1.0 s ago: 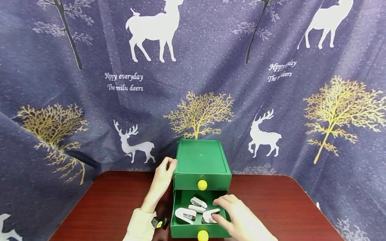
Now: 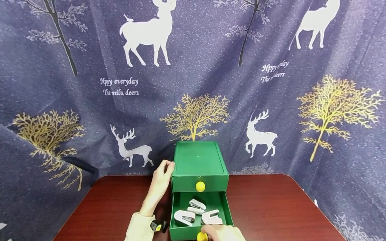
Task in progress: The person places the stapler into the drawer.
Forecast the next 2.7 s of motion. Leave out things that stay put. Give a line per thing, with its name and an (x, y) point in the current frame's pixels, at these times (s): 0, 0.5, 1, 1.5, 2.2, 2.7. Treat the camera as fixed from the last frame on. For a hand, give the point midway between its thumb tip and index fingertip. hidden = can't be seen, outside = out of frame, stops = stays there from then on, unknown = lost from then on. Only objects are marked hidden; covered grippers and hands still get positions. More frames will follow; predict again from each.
small white stapler: (210, 218) (210, 218) (209, 212) (208, 201) hidden hidden
green drawer with yellow knob: (202, 230) (201, 230) (200, 223) (199, 212) (199, 201) (199, 198)
right hand: outside (203, 240) (200, 233) (199, 222) (197, 209) (197, 204)

